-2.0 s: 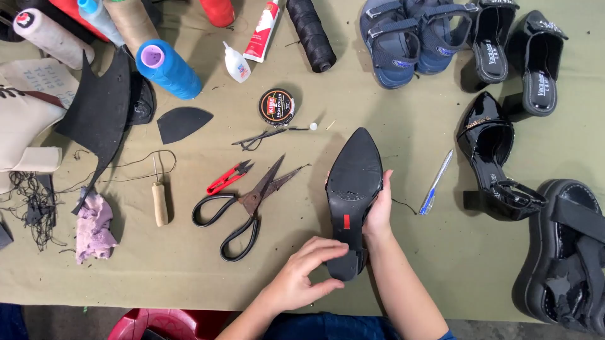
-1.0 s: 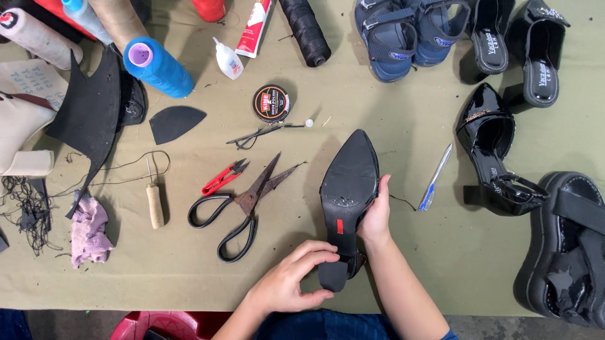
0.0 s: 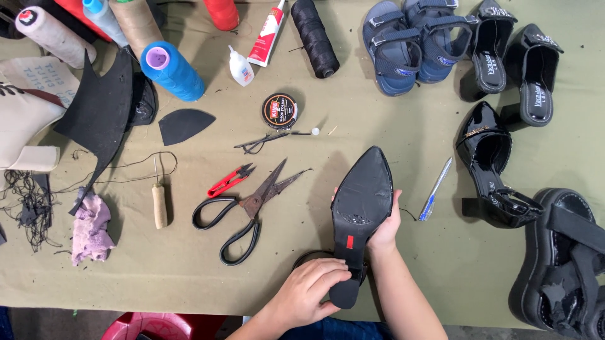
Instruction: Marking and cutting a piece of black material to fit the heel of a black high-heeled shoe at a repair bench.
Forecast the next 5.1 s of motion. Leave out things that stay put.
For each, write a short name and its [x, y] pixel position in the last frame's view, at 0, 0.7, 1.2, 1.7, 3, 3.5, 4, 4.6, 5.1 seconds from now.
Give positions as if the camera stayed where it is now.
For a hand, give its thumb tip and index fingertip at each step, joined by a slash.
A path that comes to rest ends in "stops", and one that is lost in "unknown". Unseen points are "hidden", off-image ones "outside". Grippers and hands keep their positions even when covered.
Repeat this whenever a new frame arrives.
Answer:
black pointed high-heeled shoe with red sole label: [358, 217] [354, 211] [351, 210] [349, 209] [344, 209] [349, 205] [361, 203] [372, 199] [379, 201]
small black heel piece: [344, 294] [337, 284] [336, 281] [335, 277] hidden hidden hidden [131, 161] [131, 161]
small black heel piece: hidden hidden hidden hidden hidden hidden hidden [308, 229] [358, 262]
left hand: [346, 295]/[347, 275] [339, 291]/[341, 266] [338, 289]/[340, 264] [338, 286]/[338, 260] [208, 236]/[224, 213] [135, 134]/[124, 111] [142, 117]/[139, 98] [301, 244]/[304, 220] [353, 275]/[357, 264]
right hand: [399, 189]/[349, 180] [393, 186]/[361, 177] [388, 184]/[360, 175] [385, 181]/[359, 172] [376, 178]/[340, 174] [381, 174]/[342, 172] [407, 183]/[357, 169] [422, 179]/[368, 162] [429, 181]/[375, 164]

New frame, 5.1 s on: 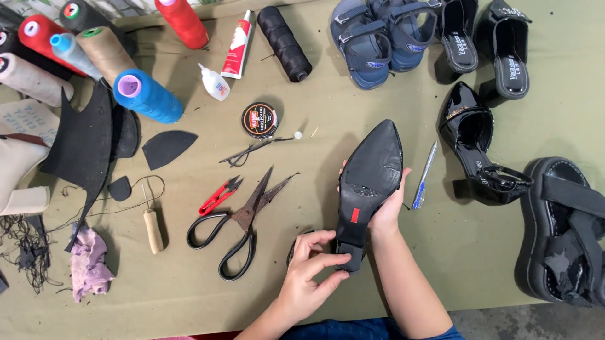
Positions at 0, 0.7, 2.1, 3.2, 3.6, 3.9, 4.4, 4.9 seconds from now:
black pointed high-heeled shoe with red sole label: [364, 193] [362, 196] [363, 197] [352, 193] [347, 192] stops
large black rubber sheet offcut: [81, 144] [81, 144] [81, 144] [77, 141] [77, 130] [8, 101] [46, 99] [94, 139]
small black heel piece: [349, 257] [351, 267] [352, 269] [89, 178] hidden hidden hidden hidden
left hand: [346, 271]/[348, 259] [357, 284]/[355, 252] [348, 278]/[356, 251] [81, 182]/[79, 180] [79, 169]/[78, 159] outside [31, 153]/[35, 143] [40, 151]/[46, 143]
right hand: [410, 166]/[355, 157] [408, 168]/[353, 160] [407, 170]/[352, 161] [389, 161]/[344, 155] [381, 160]/[338, 154] stops

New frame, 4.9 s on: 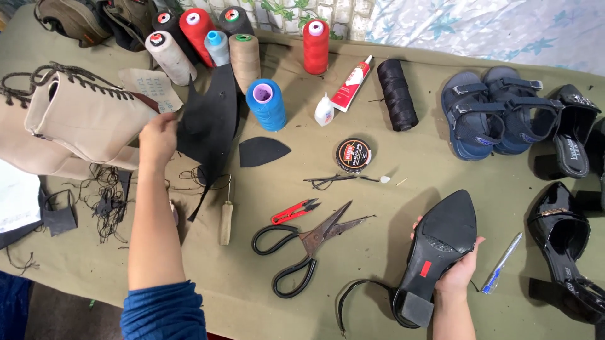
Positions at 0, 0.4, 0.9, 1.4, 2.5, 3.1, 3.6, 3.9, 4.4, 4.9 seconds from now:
black pointed high-heeled shoe with red sole label: [434, 254] [434, 252] [434, 253] [435, 255] [443, 259] stops
small black heel piece: hidden hidden hidden [252, 155] [433, 329] [435, 333] [437, 333] [434, 333] stops
left hand: [171, 123]/[174, 116] [169, 135]/[165, 121] [169, 133]/[171, 120] [249, 167]/[246, 143] outside/[439, 312] outside/[441, 309] outside/[442, 317] outside/[438, 316] outside/[436, 311] outside/[436, 309]
right hand: [483, 236]/[436, 213] [482, 234]/[432, 213] [482, 233]/[431, 212] [485, 234]/[431, 217] [495, 245]/[443, 221] [494, 245]/[441, 223] [494, 244]/[440, 222] [492, 244]/[439, 222] [485, 241]/[440, 222] [486, 240]/[440, 223]

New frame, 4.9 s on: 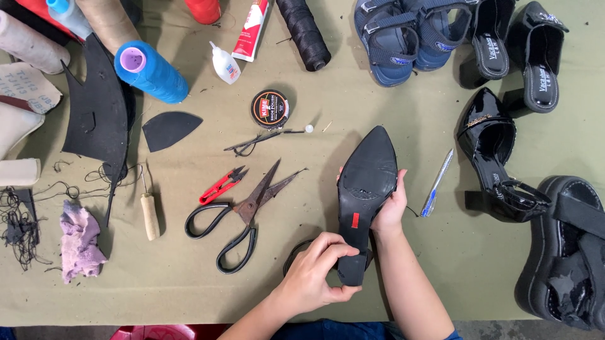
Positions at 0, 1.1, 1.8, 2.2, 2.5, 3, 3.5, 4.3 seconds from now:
black pointed high-heeled shoe with red sole label: [363, 197] [343, 198] [358, 204] [414, 231] [409, 219] [405, 233] [394, 226] [393, 225]
small black heel piece: [352, 269] [339, 254] [348, 264] [376, 270] [363, 245] [331, 240] [326, 234] [337, 233]
left hand: [356, 284]/[353, 250] [345, 274]/[342, 240] [350, 276]/[332, 244] [364, 271]/[374, 244] [352, 254]/[365, 222] [323, 257]/[330, 216] [327, 235]/[323, 219] [298, 195]/[308, 187]
right hand: [403, 167]/[356, 161] [346, 249]/[349, 235] [351, 261]/[339, 248] [382, 269]/[378, 239] [366, 247]/[365, 215] [334, 242]/[336, 216] [331, 241]/[329, 219] [340, 236]/[342, 214]

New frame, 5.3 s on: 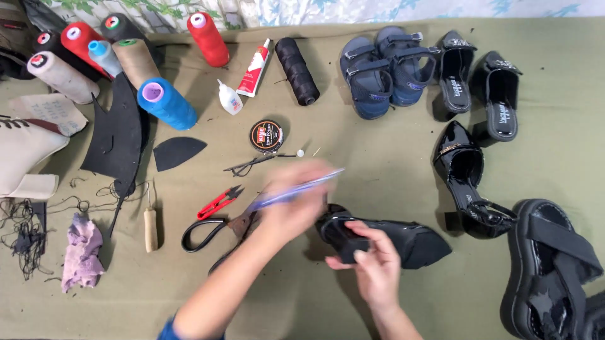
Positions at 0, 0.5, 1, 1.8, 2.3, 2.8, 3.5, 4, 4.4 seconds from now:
black pointed high-heeled shoe with red sole label: [380, 239] [346, 240] [352, 228] [328, 236] [334, 263] [358, 237] [376, 232] [362, 233] [367, 237]
blue and clear ballpoint pen: [297, 190] outside [305, 283] [274, 317] [296, 276] [278, 204] [298, 241] [296, 237] [295, 237]
small black heel piece: [354, 251] [363, 260] [372, 271] hidden hidden hidden [329, 266] [327, 258] [321, 257]
left hand: [309, 177]/[319, 166] [296, 309]/[291, 295] [325, 262]/[308, 232] [313, 324]/[282, 272] [298, 259]/[321, 241] [288, 218]/[291, 209] [333, 275]/[296, 203] [330, 266]/[308, 205] [324, 262]/[310, 210]
right hand: [357, 254]/[356, 234] [402, 264]/[391, 245] [380, 268]/[371, 244] [365, 264]/[358, 244] [371, 301]/[356, 287] [384, 276]/[372, 259] [334, 270]/[328, 252] [334, 263]/[327, 245] [328, 263]/[322, 243]

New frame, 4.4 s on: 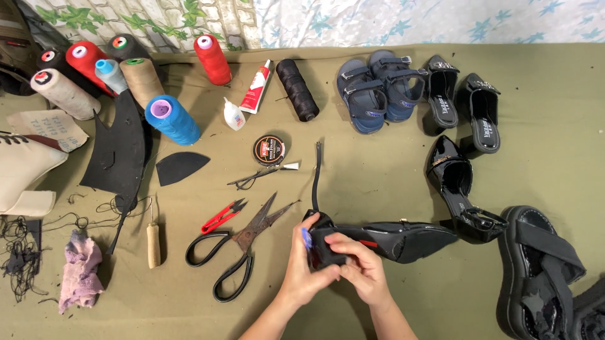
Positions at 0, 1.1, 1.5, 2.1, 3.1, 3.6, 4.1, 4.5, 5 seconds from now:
black pointed high-heeled shoe with red sole label: [376, 241] [367, 235] [326, 217] [333, 221] [350, 238] stops
blue and clear ballpoint pen: [308, 243] [288, 249] [306, 269] [320, 249] [289, 237] [286, 235] [284, 237] stops
small black heel piece: [333, 262] [316, 269] [330, 264] [326, 262] [318, 259] [316, 257] [318, 254] [318, 255] [316, 261]
left hand: [337, 266]/[320, 217] [321, 274]/[301, 218] [329, 269]/[298, 227] [330, 264]/[322, 206] [310, 263]/[299, 214] [310, 262]/[297, 215] [311, 264]/[298, 218] [311, 265]/[299, 220] [323, 276]/[294, 217]
right hand: [341, 267]/[333, 248] [332, 277]/[328, 247] [337, 261]/[321, 247] [350, 249]/[332, 229] [329, 257]/[327, 239] [324, 259]/[324, 248] [325, 257]/[325, 240] [330, 254]/[325, 242] [329, 260]/[327, 242]

